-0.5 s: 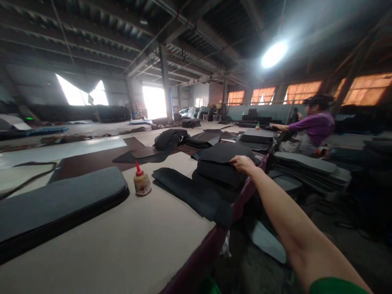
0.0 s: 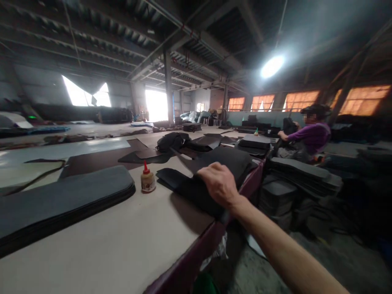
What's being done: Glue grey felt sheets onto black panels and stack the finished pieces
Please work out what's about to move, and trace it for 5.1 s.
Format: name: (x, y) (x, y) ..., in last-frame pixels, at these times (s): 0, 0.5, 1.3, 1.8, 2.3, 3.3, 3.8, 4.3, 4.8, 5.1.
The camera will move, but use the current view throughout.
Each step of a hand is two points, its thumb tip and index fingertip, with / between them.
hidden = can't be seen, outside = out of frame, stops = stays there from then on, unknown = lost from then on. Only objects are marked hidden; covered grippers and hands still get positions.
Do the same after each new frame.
black rounded panel: (211, 169) (136, 263) outside outside outside outside stops
glue bottle with red nozzle: (148, 180) (148, 180) (148, 180) (148, 180) (148, 180) (141, 182) (83, 241) outside outside outside
right hand: (201, 176)/(199, 174) outside (145, 262)/(141, 254) (186, 212)/(190, 206) (189, 215)/(192, 210) (138, 189)/(145, 184) (81, 258)/(96, 227) outside outside outside

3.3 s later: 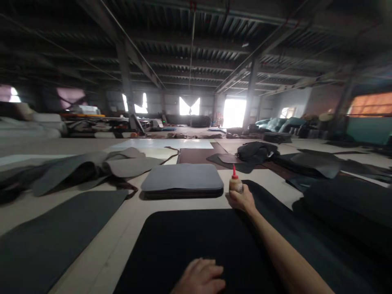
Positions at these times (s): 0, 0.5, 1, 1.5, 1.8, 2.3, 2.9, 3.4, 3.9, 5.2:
glue bottle with red nozzle: (236, 185) (207, 220) (169, 260) (155, 280) (147, 279) (156, 223) (192, 204) (250, 202) (283, 232) outside
right hand: (233, 191)/(238, 189) (208, 234)/(210, 211) (172, 259)/(182, 234) (162, 280)/(166, 258) (155, 277)/(159, 259) (159, 224)/(162, 213) (195, 201)/(196, 194) (252, 200)/(251, 195) (283, 232)/(283, 220) outside/(213, 274)

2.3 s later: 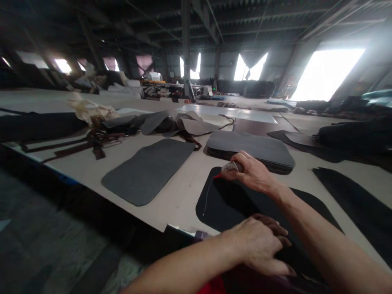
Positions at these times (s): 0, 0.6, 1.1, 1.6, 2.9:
glue bottle with red nozzle: (230, 171) (265, 167) (349, 189) outside (299, 238)
left hand: (299, 282)/(289, 245) (298, 278)/(292, 246) (292, 273)/(292, 246) (288, 266)/(292, 244) (198, 197)/(204, 196)
right hand: (230, 173)/(232, 166) (264, 166)/(266, 161) (347, 188)/(347, 182) outside (292, 240)/(292, 225)

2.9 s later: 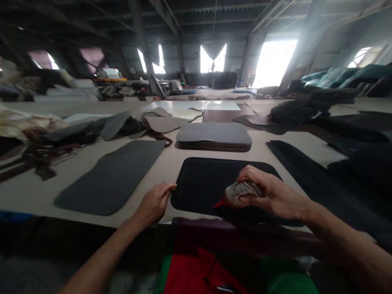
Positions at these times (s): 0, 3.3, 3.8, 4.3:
glue bottle with red nozzle: (239, 194) (260, 143) stops
black fabric strip: (315, 180) (346, 147) (277, 211) (262, 229)
right hand: (241, 199)/(241, 189) (348, 141)/(348, 149) (292, 205)/(278, 200) (328, 203)/(315, 201)

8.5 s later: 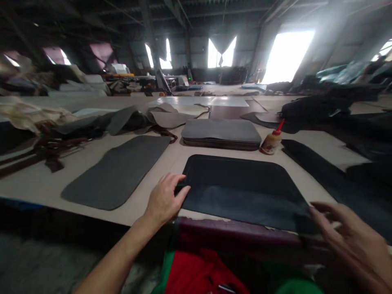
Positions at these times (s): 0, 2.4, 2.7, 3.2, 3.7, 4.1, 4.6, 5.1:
glue bottle with red nozzle: (271, 142) (254, 169) (227, 187) (197, 188) (191, 188) (192, 187) (191, 186) (250, 190)
black fabric strip: (242, 206) (228, 205) stops
left hand: (189, 189)/(187, 180) (180, 204)/(187, 193) (182, 205)/(181, 177) (182, 206)/(182, 181) (182, 206)/(185, 191) stops

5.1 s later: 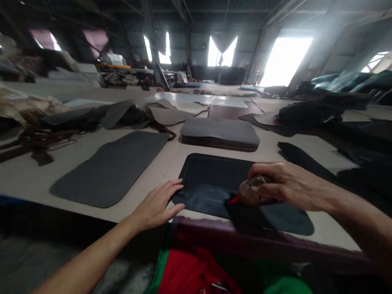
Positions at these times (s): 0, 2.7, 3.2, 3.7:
glue bottle with red nozzle: (251, 192) hidden hidden (282, 152)
grey felt sheet: (111, 167) (111, 162) (108, 159) (102, 157)
left hand: (182, 205)/(184, 188) (134, 180)/(133, 176) (121, 170)/(122, 173) (117, 149)/(113, 152)

